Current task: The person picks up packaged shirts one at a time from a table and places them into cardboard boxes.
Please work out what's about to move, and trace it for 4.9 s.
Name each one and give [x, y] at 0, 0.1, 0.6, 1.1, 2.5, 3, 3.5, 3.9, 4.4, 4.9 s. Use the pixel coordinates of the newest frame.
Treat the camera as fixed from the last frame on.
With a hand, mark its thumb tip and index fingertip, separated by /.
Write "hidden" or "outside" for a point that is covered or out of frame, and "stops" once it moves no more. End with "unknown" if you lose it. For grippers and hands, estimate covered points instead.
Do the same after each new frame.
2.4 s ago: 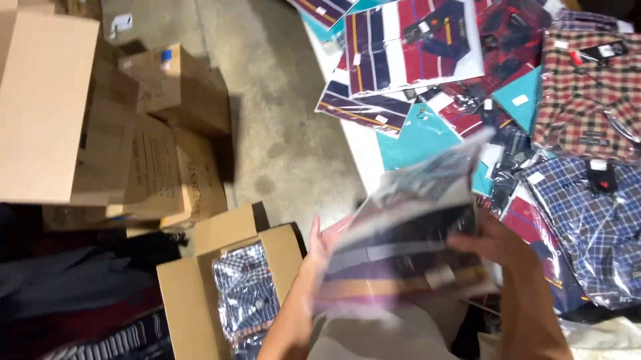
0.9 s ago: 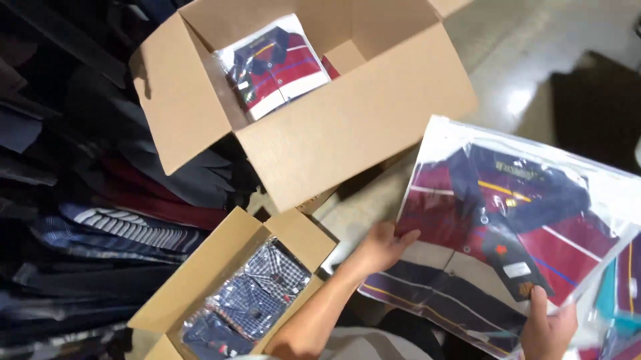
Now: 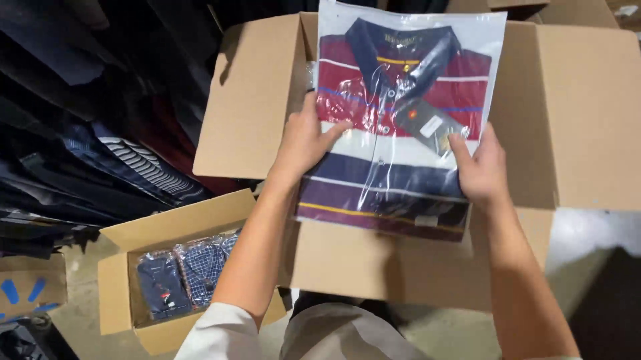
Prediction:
bagged maroon striped polo shirt: [396, 125] [387, 110] [360, 134] [357, 126] hidden hidden hidden hidden hidden hidden
left hand: [353, 126]/[326, 100] [344, 116]/[320, 87] [334, 142]/[328, 120] [387, 120]/[387, 112] outside outside outside outside outside outside
right hand: [451, 133]/[465, 126] [443, 104]/[454, 100] [384, 141]/[396, 141] [403, 144]/[407, 142] outside outside outside outside outside outside

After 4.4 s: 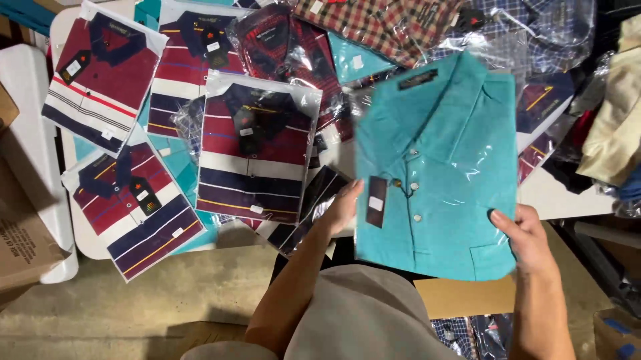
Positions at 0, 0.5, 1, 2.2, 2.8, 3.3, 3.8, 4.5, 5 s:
bagged teal shirt: [437, 170] [337, 175] [197, 266] outside outside outside outside outside outside
left hand: [361, 181]/[360, 177] [286, 205]/[283, 209] [179, 314]/[185, 300] outside outside outside outside outside outside
right hand: [493, 215]/[487, 220] [394, 176]/[397, 174] [256, 227]/[256, 218] outside outside outside outside outside outside

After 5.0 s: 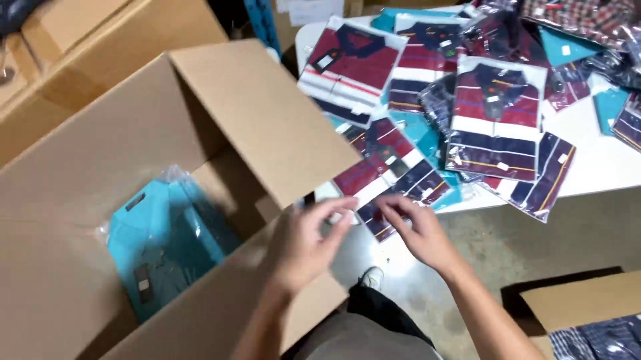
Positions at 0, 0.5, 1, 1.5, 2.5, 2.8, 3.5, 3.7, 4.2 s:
bagged blue and white plaid shirt: [438, 102] [438, 102] [438, 102] [438, 102] [467, 121] [489, 102] [471, 113] [497, 110] outside
bagged maroon striped polo shirt: [496, 118] [496, 118] [496, 118] [495, 118] [534, 107] [530, 110] [564, 83] stops
bagged maroon striped polo shirt: [389, 175] [389, 175] [368, 182] [371, 184] [348, 185] stops
left hand: [349, 217]/[357, 200] [417, 225]/[419, 222] [390, 194]/[391, 195] [382, 193]/[384, 194] [453, 134]/[442, 142] [463, 120]/[456, 134] [438, 133]/[412, 139] [451, 139]/[442, 144] [555, 146]/[530, 143]
right hand: [381, 210]/[372, 204] [441, 246]/[433, 242] [449, 194]/[450, 187] [457, 165]/[463, 148] [512, 155]/[515, 144] [510, 152]/[508, 149] [486, 112]/[481, 111] [510, 124]/[513, 122] outside

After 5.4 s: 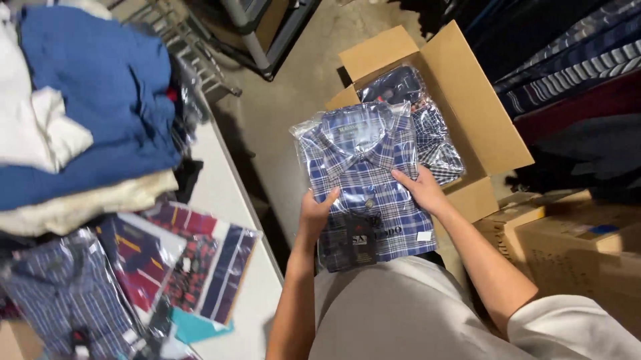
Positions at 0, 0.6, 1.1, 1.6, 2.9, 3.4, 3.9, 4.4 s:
bagged blue and white plaid shirt: [366, 188] [387, 106] [395, 76] [385, 100] [393, 98] stops
left hand: [328, 188]/[322, 205] [366, 90]/[360, 89] [375, 66]/[373, 66] [366, 86]/[362, 90] [366, 67]/[362, 70] unknown
right hand: [391, 170]/[394, 173] [416, 112]/[431, 125] [419, 78]/[418, 97] [393, 113]/[395, 118] [368, 122]/[366, 126] [371, 135]/[370, 145] [339, 169]/[337, 170] [270, 249]/[273, 252]

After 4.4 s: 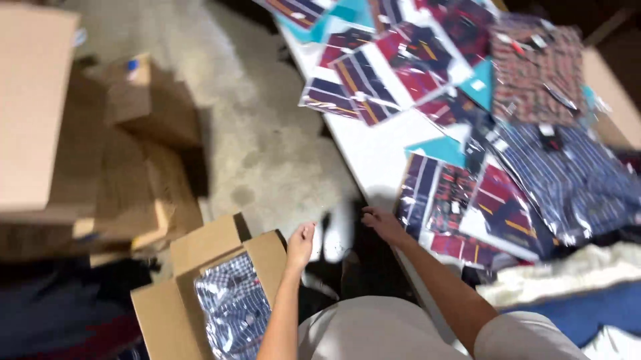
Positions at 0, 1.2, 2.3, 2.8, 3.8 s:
bagged blue checked shirt: [566, 180] [579, 166] [358, 188] [243, 333] [193, 346]
left hand: [311, 225]/[315, 224] [375, 190]/[377, 196] [334, 193]/[334, 192] [234, 346]/outside outside
right hand: [364, 214]/[363, 210] [566, 195]/[546, 204] [382, 174]/[405, 160] [275, 271]/[273, 260] [198, 309]/[195, 305]

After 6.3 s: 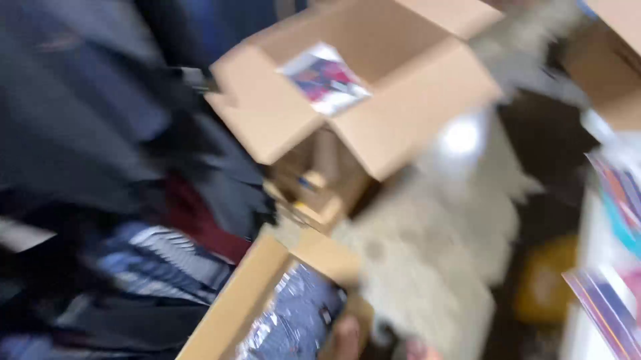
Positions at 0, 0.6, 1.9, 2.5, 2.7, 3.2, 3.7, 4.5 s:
bagged maroon striped polo with yellow shoulder lines: hidden outside outside outside [574, 348] [543, 286] [552, 164] [393, 45]
left hand: [334, 318]/[336, 318] outside outside [574, 341]/[571, 341] [511, 306]/[511, 308] [480, 261]/[478, 261] [511, 159]/[499, 164] [363, 45]/[337, 44]

